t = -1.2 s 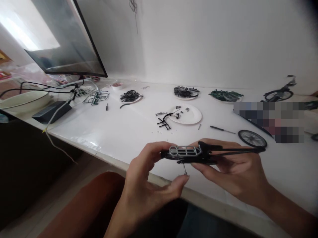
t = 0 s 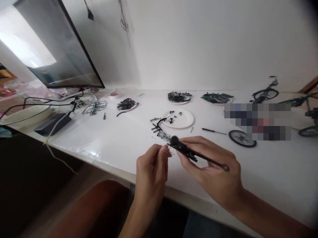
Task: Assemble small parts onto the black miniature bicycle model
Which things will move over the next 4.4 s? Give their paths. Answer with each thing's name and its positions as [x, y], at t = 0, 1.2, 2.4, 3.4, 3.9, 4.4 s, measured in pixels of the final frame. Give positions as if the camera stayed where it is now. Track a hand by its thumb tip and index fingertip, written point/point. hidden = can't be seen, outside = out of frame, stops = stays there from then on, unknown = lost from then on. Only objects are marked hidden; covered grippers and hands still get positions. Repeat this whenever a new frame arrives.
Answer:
black miniature bicycle model: [183, 148] [189, 147] [184, 138] [184, 141] [182, 140] [181, 139]
left hand: [167, 147]/[170, 161] [171, 143]/[174, 168] [170, 146]/[168, 161] [169, 146]/[168, 159] [169, 149]/[166, 157] [169, 151]/[166, 163]
right hand: [180, 154]/[178, 147] [185, 152]/[182, 146] [181, 146]/[179, 139] [180, 148]/[180, 143] [179, 147]/[176, 142] [180, 146]/[176, 141]

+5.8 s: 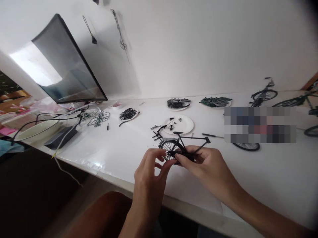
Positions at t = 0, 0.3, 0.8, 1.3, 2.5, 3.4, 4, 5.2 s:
black miniature bicycle model: [181, 148] [181, 148] [181, 149] [184, 155] [185, 154] [188, 159] [188, 173] [194, 175]
thin silver metal pin: hidden hidden hidden [167, 164] [169, 157] [175, 178] [167, 186] [170, 189]
left hand: [169, 159]/[169, 156] [166, 158]/[175, 158] [168, 158]/[168, 161] [168, 167]/[166, 169] [165, 167]/[172, 161] [160, 164]/[163, 163] [156, 174]/[161, 170] [174, 197]/[161, 169]
right hand: [177, 153]/[175, 158] [176, 154]/[174, 156] [175, 158]/[172, 159] [179, 164]/[179, 155] [180, 162]/[180, 154] [181, 170]/[175, 163] [186, 172]/[173, 164] [185, 175]/[174, 166]

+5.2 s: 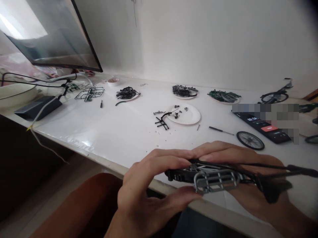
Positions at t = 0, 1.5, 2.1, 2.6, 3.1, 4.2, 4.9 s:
black miniature bicycle model: [234, 177] [221, 167] [194, 138] [192, 130] [191, 139] [211, 155] [252, 108]
thin silver metal pin: [196, 189] [191, 180] [185, 152] [187, 146] hidden [227, 164] [256, 118]
left hand: [193, 196]/[192, 165] [194, 187]/[190, 155] [190, 156]/[178, 135] [189, 141]/[186, 134] [199, 168]/[191, 137] [224, 202]/[216, 155] [267, 109]/[260, 99]
right hand: [208, 172]/[204, 162] [198, 167]/[201, 159] [189, 147]/[191, 134] [196, 152]/[186, 146] [204, 144]/[204, 143] [229, 171]/[237, 164] [257, 106]/[266, 115]

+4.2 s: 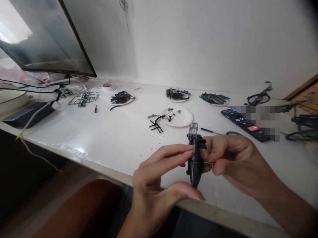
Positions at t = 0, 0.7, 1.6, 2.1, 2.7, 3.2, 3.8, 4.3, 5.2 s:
black miniature bicycle model: [196, 155] [231, 112] [201, 121] [197, 115] [200, 125] [199, 128] [203, 139] [202, 143] [207, 146]
thin silver metal pin: [209, 163] [235, 120] hidden hidden hidden hidden hidden hidden hidden
left hand: [206, 197]/[199, 155] [241, 113]/[236, 103] [204, 122]/[212, 122] [201, 122]/[194, 100] [201, 124]/[208, 121] [198, 126]/[204, 124] [204, 132]/[201, 133] [202, 131]/[196, 136] [206, 133]/[200, 138]
right hand: [210, 169]/[218, 163] [235, 109]/[242, 117] [207, 122]/[200, 121] [208, 122]/[202, 121] [210, 129]/[206, 121] [217, 135]/[205, 123] [211, 133]/[210, 135] [208, 137]/[209, 139] [210, 135]/[213, 136]

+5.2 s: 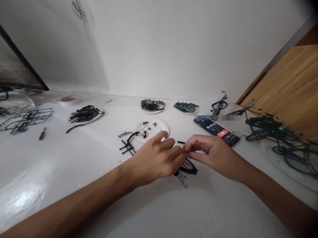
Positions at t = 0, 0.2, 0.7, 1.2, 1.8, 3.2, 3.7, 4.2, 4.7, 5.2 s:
black miniature bicycle model: [183, 168] [184, 168] [182, 167] [185, 166] [184, 165] [185, 161] [178, 146] [180, 146] [174, 161] [171, 163]
left hand: [179, 152]/[175, 159] [178, 153]/[173, 160] [177, 153]/[175, 157] [179, 154]/[183, 155] [178, 154]/[182, 155] [178, 159]/[184, 155] [171, 140]/[175, 139] [177, 153]/[184, 142] [180, 153]/[182, 149] [171, 149]/[171, 152]
right hand: [184, 153]/[187, 154] [185, 153]/[189, 153] [186, 154]/[188, 155] [188, 153]/[197, 152] [185, 149]/[189, 144] [183, 145]/[189, 149] [188, 134]/[178, 146] [187, 138]/[182, 140] [179, 149]/[174, 151] [175, 149]/[172, 154]

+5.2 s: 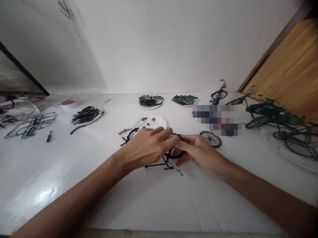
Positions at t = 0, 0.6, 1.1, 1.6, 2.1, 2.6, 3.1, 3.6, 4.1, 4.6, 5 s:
black miniature bicycle model: [168, 155] [167, 161] [166, 163] [164, 163] [163, 159] [164, 159] [165, 153] [168, 155] [167, 154] [167, 152] [168, 143]
small black pedal crank: hidden hidden hidden hidden hidden hidden hidden hidden hidden [147, 119] [162, 131]
left hand: [167, 141]/[168, 145] [170, 145]/[167, 148] [172, 147]/[164, 149] [176, 147]/[162, 148] [171, 143]/[163, 146] [168, 142]/[165, 144] [161, 130]/[151, 138] [138, 124]/[136, 127] [145, 124]/[142, 122] [142, 121]/[147, 121] [163, 128]/[164, 130]
right hand: [171, 141]/[169, 146] [171, 144]/[169, 149] [168, 145]/[169, 151] [168, 145]/[169, 150] [169, 142]/[167, 147] [169, 143]/[168, 147] [170, 141]/[169, 146] [173, 142]/[171, 147] [170, 143]/[170, 149] [172, 140]/[171, 145] [178, 133]/[175, 138]

